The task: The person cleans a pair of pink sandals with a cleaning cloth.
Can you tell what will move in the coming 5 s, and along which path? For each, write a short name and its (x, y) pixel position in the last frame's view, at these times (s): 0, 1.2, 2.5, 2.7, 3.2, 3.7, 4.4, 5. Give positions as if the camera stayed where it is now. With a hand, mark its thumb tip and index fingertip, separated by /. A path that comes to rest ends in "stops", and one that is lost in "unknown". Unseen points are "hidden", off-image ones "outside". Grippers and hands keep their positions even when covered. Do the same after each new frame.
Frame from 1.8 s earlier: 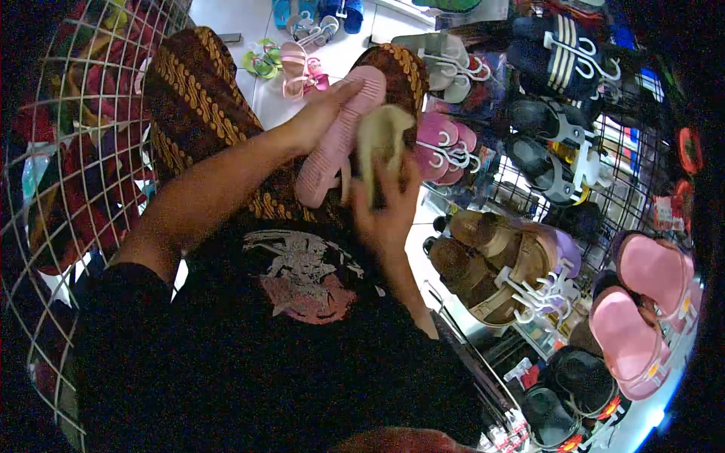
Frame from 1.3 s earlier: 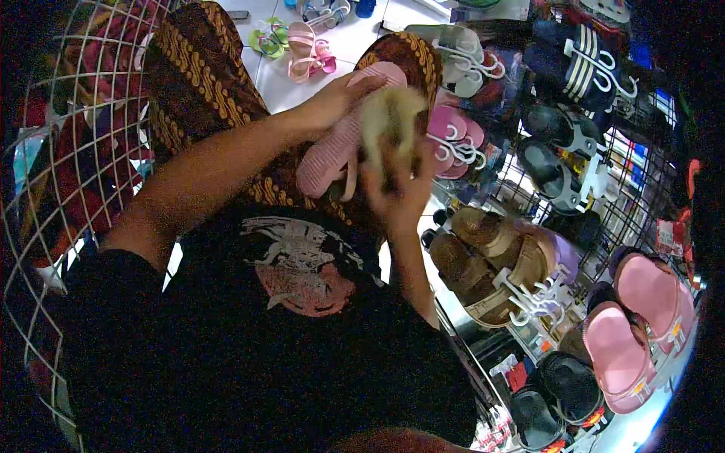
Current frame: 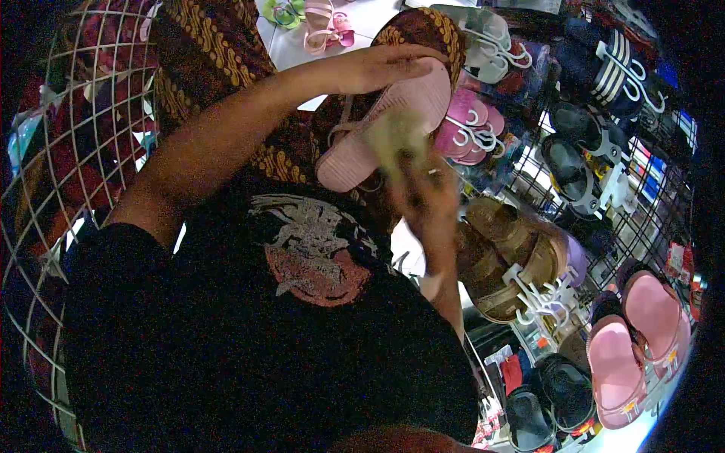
pale pink strappy sandal: (376, 130) (373, 127) (378, 121) (378, 121) (379, 124) (367, 114) (331, 73) (345, 97)
yellow-green cleaning cloth: (401, 145) (415, 131) (451, 127) (450, 128) (451, 129) (453, 131) (330, 134) (352, 122)
left hand: (430, 73)/(443, 63) (425, 70)/(437, 70) (414, 83)/(435, 59) (414, 73)/(430, 58) (410, 82)/(430, 66) (403, 54)/(415, 53) (379, 18)/(379, 36) (387, 34)/(394, 45)
right hand: (393, 188)/(404, 162) (394, 167)/(409, 141) (429, 139)/(450, 132) (431, 138)/(451, 130) (432, 139)/(452, 130) (440, 138)/(461, 128) (335, 176)/(338, 127) (369, 159)/(385, 108)

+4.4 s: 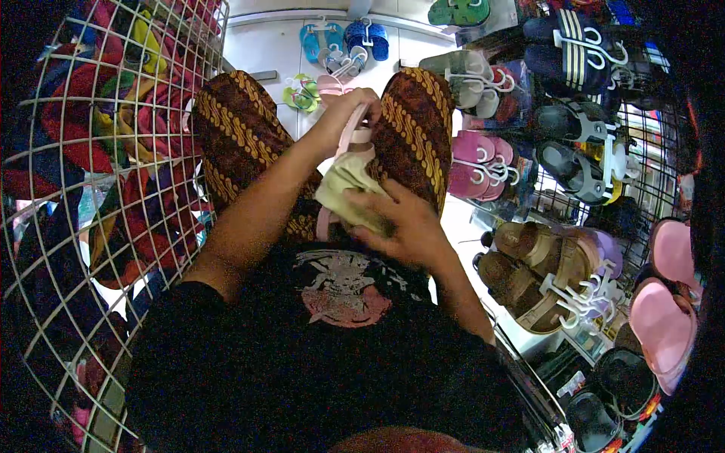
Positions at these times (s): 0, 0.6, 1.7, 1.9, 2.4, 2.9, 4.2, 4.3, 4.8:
pale pink strappy sandal: (347, 147) (363, 164) (361, 179) (355, 179) (354, 182) (354, 185) (368, 142) (371, 149) (361, 139)
yellow-green cleaning cloth: (353, 195) (368, 183) (416, 140) (400, 154) (401, 175) (401, 168) (399, 183) (397, 177) (381, 168)
left hand: (370, 95)/(375, 108) (382, 104)/(391, 111) (387, 112)/(395, 113) (373, 101)/(378, 109) (351, 104)/(350, 114) (352, 105)/(360, 112) (342, 97)/(375, 71) (346, 106)/(379, 75) (337, 103)/(374, 79)
right hand: (364, 227)/(358, 188) (389, 210)/(389, 166) (404, 167)/(438, 129) (397, 178)/(428, 137) (401, 206)/(425, 160) (397, 201)/(420, 158) (414, 216)/(414, 178) (411, 204)/(413, 167) (373, 195)/(377, 158)

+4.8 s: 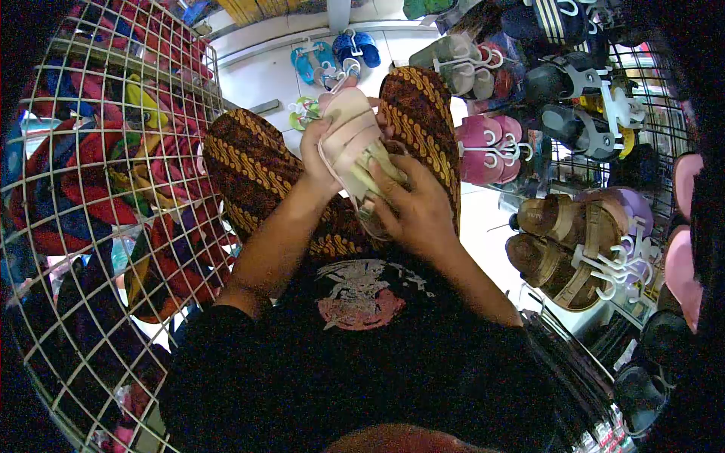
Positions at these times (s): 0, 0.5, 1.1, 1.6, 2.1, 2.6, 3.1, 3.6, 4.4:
pale pink strappy sandal: (356, 149) (358, 158) (382, 200) (378, 199) (379, 202) (378, 201) (380, 207) (380, 210) (378, 150)
yellow-green cleaning cloth: (379, 173) (390, 206) (445, 142) (443, 163) (428, 151) (441, 168) (447, 169) (433, 155) (466, 165)
left hand: (323, 121)/(355, 89) (324, 107)/(349, 87) (407, 188)/(425, 180) (402, 194)/(416, 186) (405, 199)/(422, 190) (402, 195)/(419, 183) (403, 206)/(422, 191) (405, 203)/(423, 181) (370, 112)/(385, 106)
right hand: (379, 201)/(372, 165) (415, 239)/(399, 202) (445, 168)/(464, 135) (440, 179)/(455, 161) (432, 169)/(448, 154) (444, 184)/(456, 173) (447, 183)/(464, 172) (437, 170)/(456, 158) (448, 191)/(483, 165)

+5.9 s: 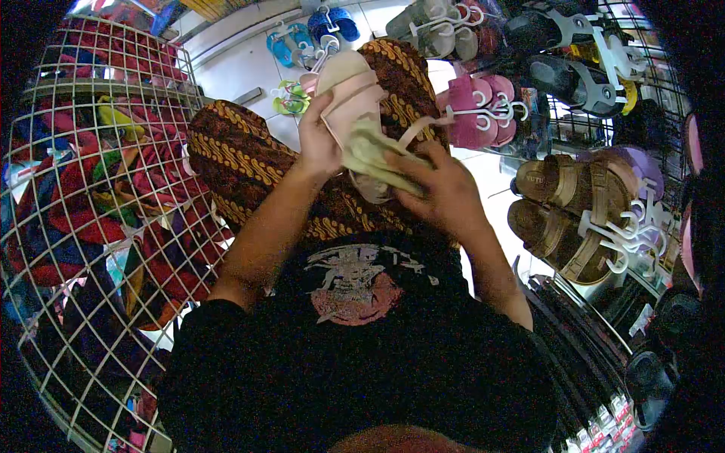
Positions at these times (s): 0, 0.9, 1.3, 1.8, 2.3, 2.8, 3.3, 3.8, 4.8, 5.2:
pale pink strappy sandal: (356, 117) (372, 133) (372, 141) (371, 147) (369, 153) (375, 156) (374, 152) (372, 157) (395, 129) (394, 126)
yellow-green cleaning cloth: (383, 160) (432, 139) (432, 161) (403, 157) (406, 168) (384, 212) (395, 182) (411, 174) (407, 175) (407, 163)
left hand: (327, 91)/(362, 81) (362, 95)/(375, 91) (378, 162)/(358, 72) (347, 185)/(375, 104) (343, 186)/(381, 113) (340, 185)/(384, 114) (343, 186)/(387, 118) (348, 191)/(384, 111) (379, 167)/(368, 138) (384, 158)/(363, 134)
right hand: (407, 188)/(394, 152) (435, 179)/(451, 129) (425, 177)/(438, 142) (426, 192)/(417, 149) (440, 204)/(412, 162) (433, 228)/(404, 185) (432, 225)/(403, 182) (445, 202)/(424, 161) (446, 183)/(417, 162) (439, 168)/(417, 150)

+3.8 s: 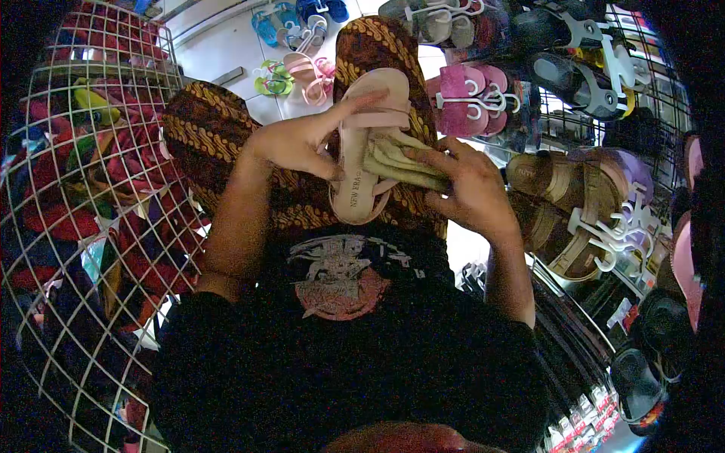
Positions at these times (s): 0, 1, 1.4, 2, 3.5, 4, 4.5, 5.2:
pale pink strappy sandal: (365, 143) (388, 113) (388, 111) (383, 109) (395, 116) (391, 113) (390, 103) (382, 97)
yellow-green cleaning cloth: (404, 162) (401, 162) (400, 150) (411, 132) (477, 165) (464, 144) (469, 103) (455, 153)
left hand: (337, 178)/(380, 95) (369, 153)/(360, 122) (375, 144)/(354, 118) (378, 148)/(356, 117) (363, 141)/(374, 122) (377, 144)/(383, 130) (364, 103)/(375, 96) (369, 104)/(370, 70)
right hand: (438, 193)/(418, 149) (440, 173)/(411, 150) (434, 158)/(412, 137) (428, 173)/(427, 123) (494, 167)/(464, 137) (482, 156)/(451, 119) (443, 127)/(467, 89) (446, 163)/(455, 137)

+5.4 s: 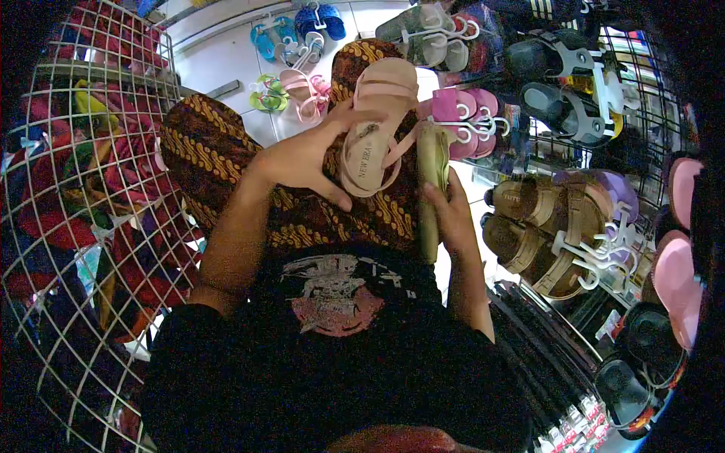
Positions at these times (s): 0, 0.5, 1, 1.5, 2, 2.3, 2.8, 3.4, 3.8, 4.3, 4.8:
pale pink strappy sandal: (377, 127) (378, 130) (381, 128) (380, 137) (380, 131) (376, 137) (385, 129) (372, 141) (382, 141) (377, 141) (387, 145)
yellow-green cleaning cloth: (432, 176) (388, 219) (388, 181) (434, 180) (404, 161) (397, 157) (374, 167) (419, 144) (440, 167) (461, 164) (435, 161)
left hand: (358, 189)/(381, 119) (380, 128)/(370, 127) (379, 135)/(363, 139) (361, 127)/(370, 122) (369, 132)/(382, 118) (355, 113)/(366, 98) (330, 98)/(374, 97) (354, 113)/(373, 105) (377, 140)/(373, 118) (370, 129)/(369, 121) (401, 168)/(374, 122)
right hand: (424, 185)/(430, 166) (398, 249)/(401, 205) (404, 223)/(401, 190) (424, 201)/(446, 162) (415, 195)/(418, 157) (410, 190)/(413, 154) (393, 204)/(387, 160) (415, 173)/(433, 136) (436, 197)/(450, 154) (450, 190)/(470, 157) (433, 195)/(450, 158)

